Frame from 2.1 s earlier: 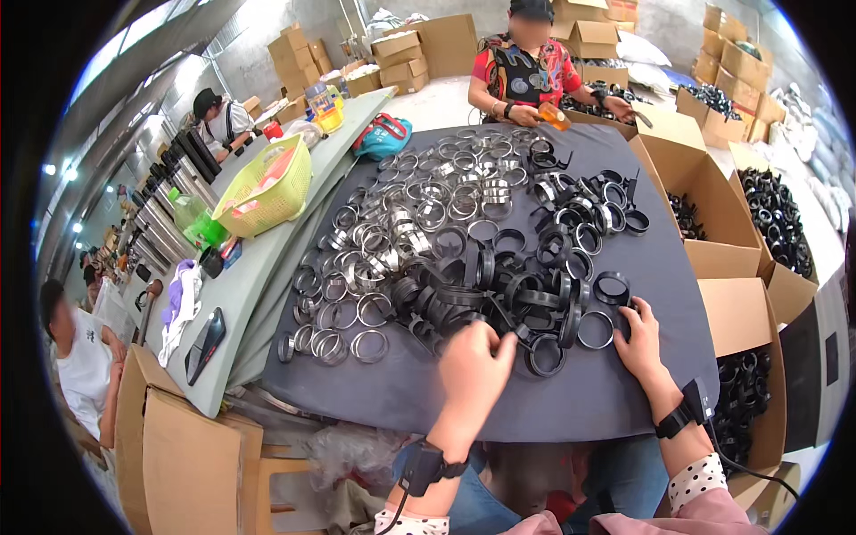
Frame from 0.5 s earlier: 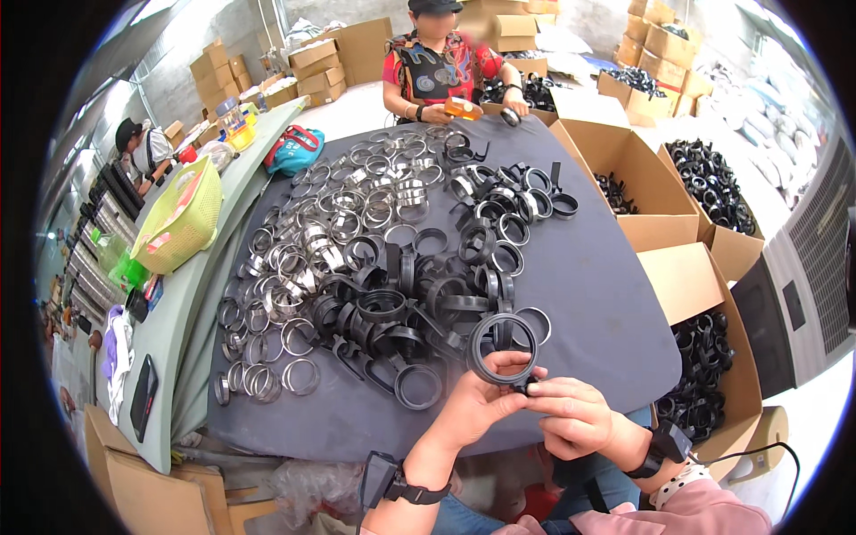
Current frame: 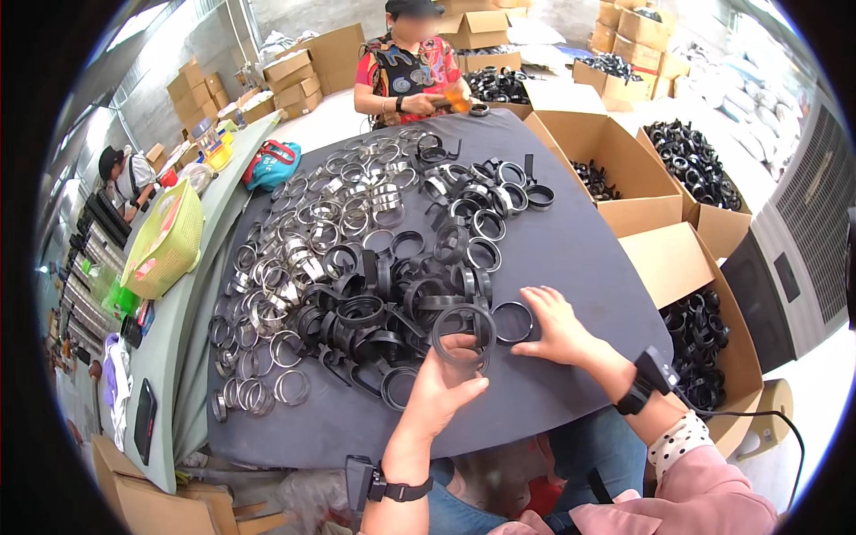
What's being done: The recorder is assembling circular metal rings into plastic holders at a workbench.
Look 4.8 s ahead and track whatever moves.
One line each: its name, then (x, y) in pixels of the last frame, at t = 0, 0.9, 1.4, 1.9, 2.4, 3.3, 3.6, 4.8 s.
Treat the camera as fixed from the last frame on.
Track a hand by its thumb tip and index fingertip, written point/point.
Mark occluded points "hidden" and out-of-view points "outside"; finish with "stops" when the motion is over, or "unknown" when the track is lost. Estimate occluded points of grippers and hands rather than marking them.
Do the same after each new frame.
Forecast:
black plastic holder: (463, 334) (509, 373) (511, 376) (513, 378) (511, 385) (544, 355) (544, 252) hidden
silver metal ring: (512, 321) (561, 343) (543, 359) (522, 376) (516, 380) (554, 349) (552, 252) hidden
black plastic holder: hidden (491, 322) (491, 322) (491, 322) (491, 322) (491, 322) (491, 322) (488, 274)
left hand: (484, 382)/(469, 339) (516, 412)/(505, 390) (511, 415)/(498, 409) (521, 416)/(508, 412) (520, 415)/(511, 411) (520, 401)/(504, 370) (497, 365)/(486, 346) (474, 351)/(449, 320)
right hand: (522, 340)/(526, 295) (560, 372)/(552, 330) (555, 369)/(542, 341) (520, 393)/(519, 349) (516, 401)/(509, 356) (558, 367)/(552, 317) (541, 262)/(557, 227) (497, 292)/(509, 286)

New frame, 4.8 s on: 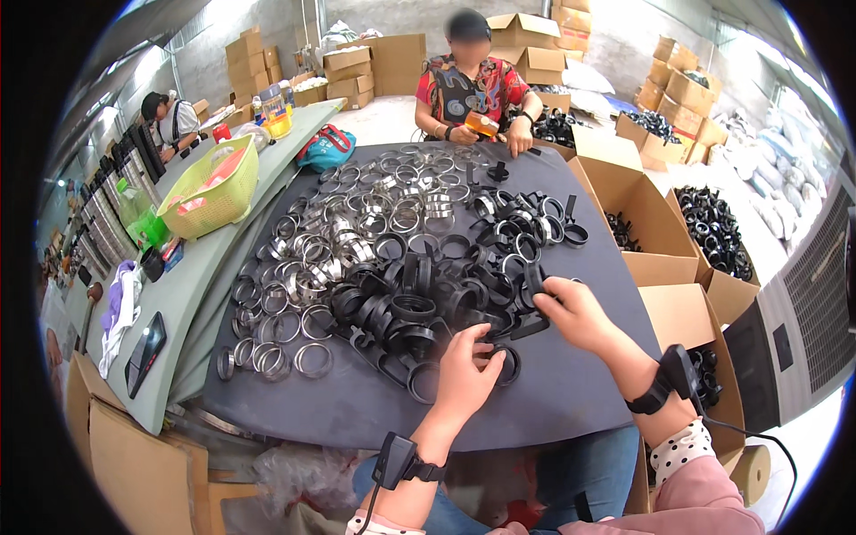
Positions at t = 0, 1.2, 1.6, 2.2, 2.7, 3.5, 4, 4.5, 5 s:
black plastic holder: (534, 288) (454, 353) (487, 355) (507, 370) (534, 386) (528, 397) (535, 392) (526, 398) (520, 400)
silver metal ring: hidden hidden (452, 223) (519, 245) (584, 396) (565, 389) (548, 382) (531, 398) (525, 400)
left hand: (502, 356)/(485, 325) (483, 375)/(471, 370) (512, 392)/(494, 386) (524, 429)/(518, 398) (534, 416)/(524, 409) (513, 430)/(521, 414) (514, 430)/(520, 414) stops
right hand: (536, 306)/(546, 303) (461, 242)/(460, 233) (444, 241)/(448, 233) (528, 247)/(520, 236) (574, 421)/(570, 407) (564, 397)/(550, 375) (558, 396)/(550, 374) (540, 418)/(532, 374) (532, 420)/(524, 376)

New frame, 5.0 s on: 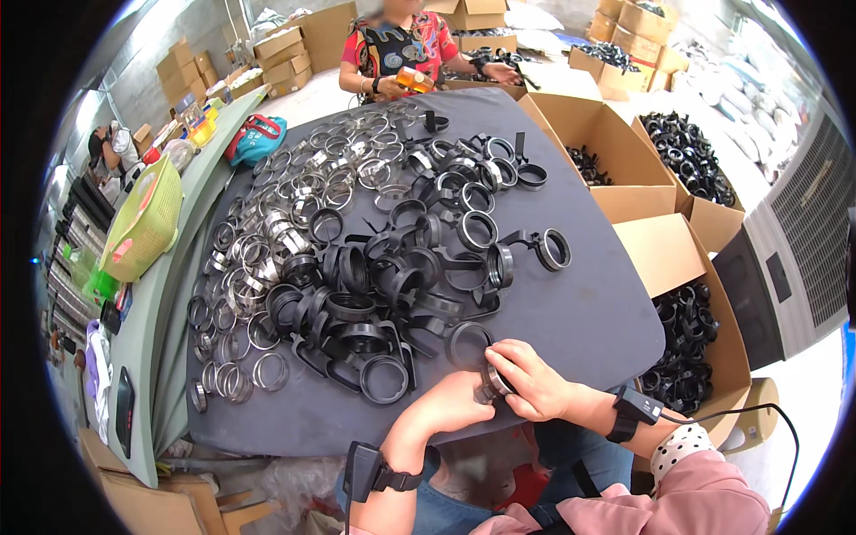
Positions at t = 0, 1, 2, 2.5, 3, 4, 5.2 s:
black plastic holder: (492, 380) (493, 385) (498, 383) (563, 244) hidden hidden hidden
silver metal ring: (499, 377) (502, 384) (506, 383) (571, 243) hidden hidden hidden
black plastic holder: hidden hidden hidden hidden hidden (528, 311) (506, 378)
silver metal ring: hidden hidden hidden hidden hidden (532, 286) (550, 337)
left hand: (488, 411)/(495, 397) (491, 412)/(492, 398) (504, 413)/(497, 398) (529, 400)/(517, 359) (533, 405)/(525, 371) (490, 341)/(459, 334) (486, 397)/(475, 369)
right hand: (510, 400)/(491, 353) (511, 404)/(487, 360) (508, 401)/(489, 358) (575, 263)/(575, 232) (462, 186)/(457, 174) (549, 304)/(551, 293) (554, 352)/(547, 319)

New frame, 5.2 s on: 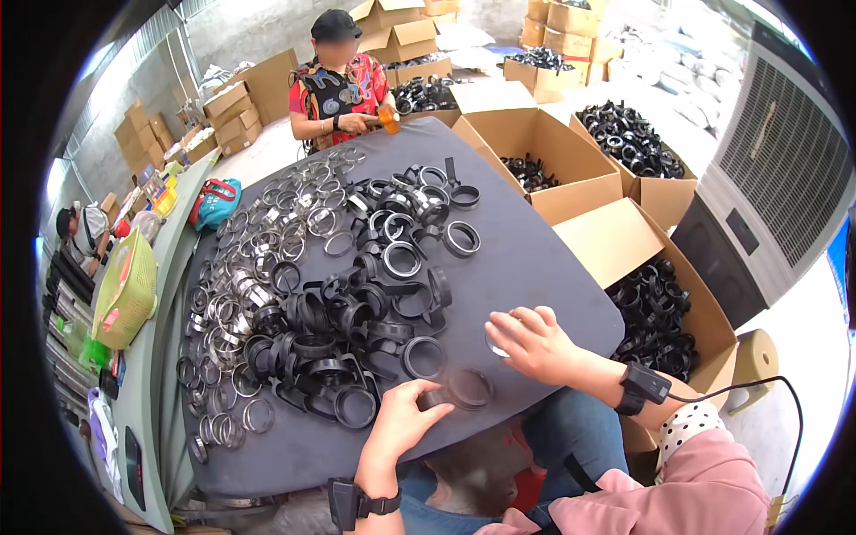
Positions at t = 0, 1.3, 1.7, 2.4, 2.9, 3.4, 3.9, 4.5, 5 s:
black plastic holder: (467, 388) (455, 381) (474, 383) (476, 387) (480, 385) (478, 388) (532, 297) (460, 247) (472, 244)
silver metal ring: (499, 342) (460, 373) (480, 377) (482, 381) (486, 380) (483, 383) (540, 292) (505, 265) (475, 243)
black plastic holder: (439, 288) (439, 288) (439, 288) (439, 288) (439, 288) (439, 288) (439, 288) (439, 288) (483, 324)
left hand: (451, 408)/(437, 385) (469, 407)/(459, 401) (479, 409)/(469, 406) (480, 413)/(468, 408) (482, 412)/(471, 408) (484, 411)/(472, 407) (480, 401)/(453, 373) (475, 397)/(455, 371) (483, 381)/(463, 361)
right hand: (508, 356)/(492, 327) (459, 387)/(452, 348) (480, 390)/(470, 349) (483, 387)/(471, 354) (485, 384)/(473, 353) (480, 386)/(467, 354) (536, 286)/(531, 270) (457, 256)/(461, 240) (466, 322)/(462, 289)

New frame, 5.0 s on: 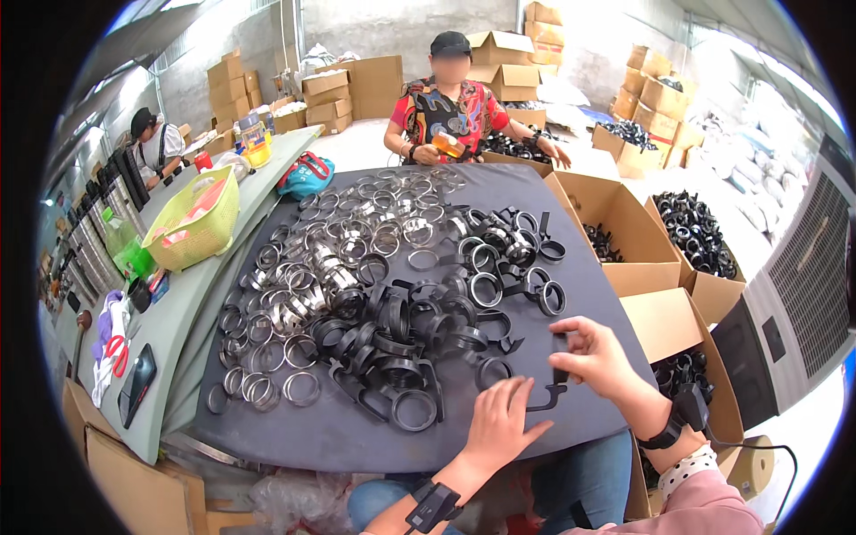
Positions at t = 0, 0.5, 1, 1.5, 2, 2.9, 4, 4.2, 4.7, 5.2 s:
black plastic holder: (558, 364) (495, 343) (518, 357) (532, 404) (521, 405) (533, 414) (579, 309) (543, 273) stops
silver metal ring: hidden (452, 236) (476, 259) (564, 397) (585, 396) (545, 412) (587, 310) (550, 274) (541, 270) (541, 270)
black holder with metal ring: (486, 289) (486, 289) (486, 289) (486, 289) (486, 289) (486, 289) (486, 289) (486, 289) (486, 295) (495, 274)
left hand: (540, 413)/(531, 391) (513, 403)/(499, 407) (516, 416)/(494, 419) (514, 418)/(485, 429) (500, 413)/(488, 422) (520, 414)/(509, 425) (522, 417)/(500, 387) (522, 422)/(506, 397) (529, 425)/(516, 410) (528, 424)/(514, 412)
right hand: (550, 358)/(551, 329) (452, 260)/(445, 258) (491, 265)/(489, 269) (585, 405)/(581, 393) (590, 410)/(582, 387) unknown

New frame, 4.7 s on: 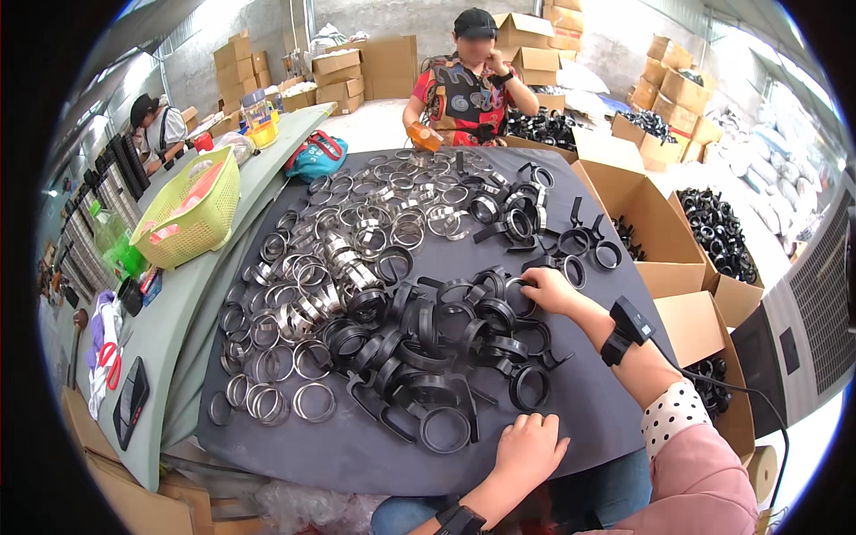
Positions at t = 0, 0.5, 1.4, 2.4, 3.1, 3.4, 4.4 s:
black plastic holder: hidden hidden (541, 338) (543, 362) (551, 417) (546, 417) (559, 420)
silver metal ring: hidden (513, 223) (570, 331) hidden (592, 399) (611, 404) (569, 417)
black holder with metal ring: (520, 296) (531, 273) stops
left hand: (564, 441)/(550, 425) (562, 439)/(548, 426) (557, 435)/(544, 420) (567, 420)/(563, 409) (554, 439)/(551, 429) (548, 462)/(537, 426) (556, 460)/(545, 454)
right hand: (523, 292)/(521, 277) (519, 237)/(519, 226) (575, 366)/(577, 354) (594, 382)/(589, 377) (588, 421)/(604, 377) (612, 421)/(624, 403) (557, 442)/(569, 398)

